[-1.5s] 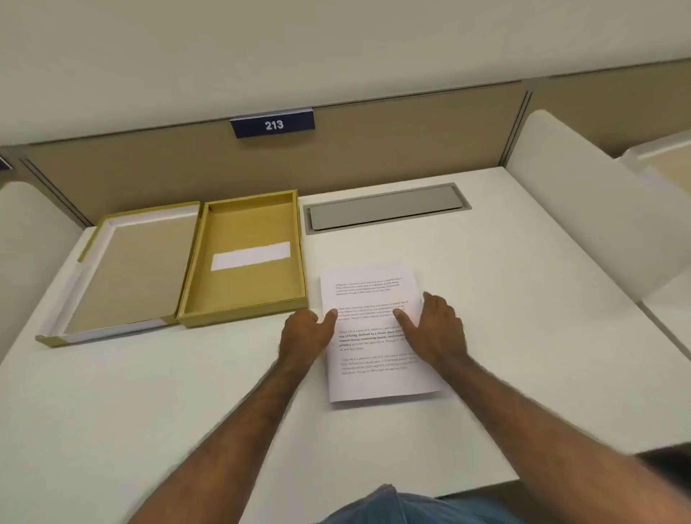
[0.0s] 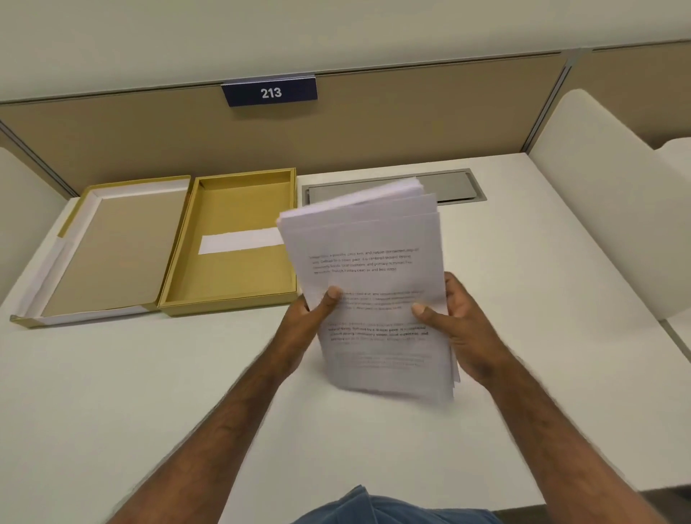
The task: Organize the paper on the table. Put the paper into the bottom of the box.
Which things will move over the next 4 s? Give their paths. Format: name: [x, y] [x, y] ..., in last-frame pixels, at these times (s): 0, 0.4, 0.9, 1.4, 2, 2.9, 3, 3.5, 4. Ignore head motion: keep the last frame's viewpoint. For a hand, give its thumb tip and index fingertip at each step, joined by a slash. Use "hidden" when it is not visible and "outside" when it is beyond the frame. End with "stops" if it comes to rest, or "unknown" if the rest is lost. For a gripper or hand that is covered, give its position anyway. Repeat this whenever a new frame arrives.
stack of printed white paper: [374, 297] [388, 288] [390, 295] [390, 291] [387, 295] [221, 235] [218, 234] [224, 238] [220, 232]
left hand: [339, 287]/[341, 283] [350, 290]/[342, 268] [344, 320]/[335, 290] [338, 307]/[331, 287] [335, 339]/[340, 321] [186, 280]/[190, 283] [186, 274]/[188, 277] [201, 274]/[199, 269] [202, 266]/[191, 260]
right hand: [414, 304]/[418, 281] [426, 311]/[434, 274] [421, 336]/[426, 299] [442, 309]/[443, 285] [436, 339]/[432, 323] [282, 277]/[275, 271] [275, 269]/[269, 269] [277, 262]/[285, 267] [266, 254]/[280, 256]

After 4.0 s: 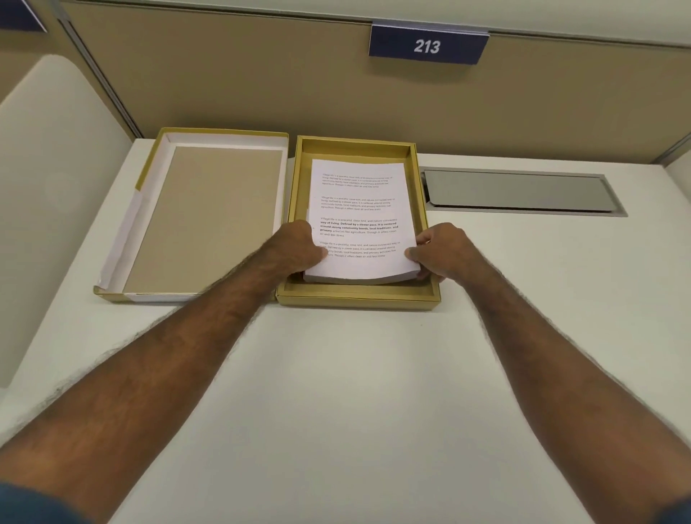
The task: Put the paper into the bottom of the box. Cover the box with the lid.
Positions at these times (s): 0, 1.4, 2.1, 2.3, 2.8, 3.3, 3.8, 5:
yellow box lid with white label: [202, 214] [202, 214] [179, 196] [190, 165] [320, 188] [355, 208] stops
left hand: [327, 254]/[307, 243] [170, 321]/[162, 318] [225, 309]/[207, 290] [257, 288]/[225, 250] [263, 302]/[268, 253] [288, 278]/[283, 250] [286, 269]/[281, 241] [270, 250]/[278, 242]
right hand: [405, 251]/[416, 254] [205, 298]/[205, 261] [180, 260]/[164, 256] [202, 251]/[197, 236] [420, 171]/[380, 183] [431, 248]/[422, 244] [432, 251]/[434, 235] [431, 249]/[433, 242]

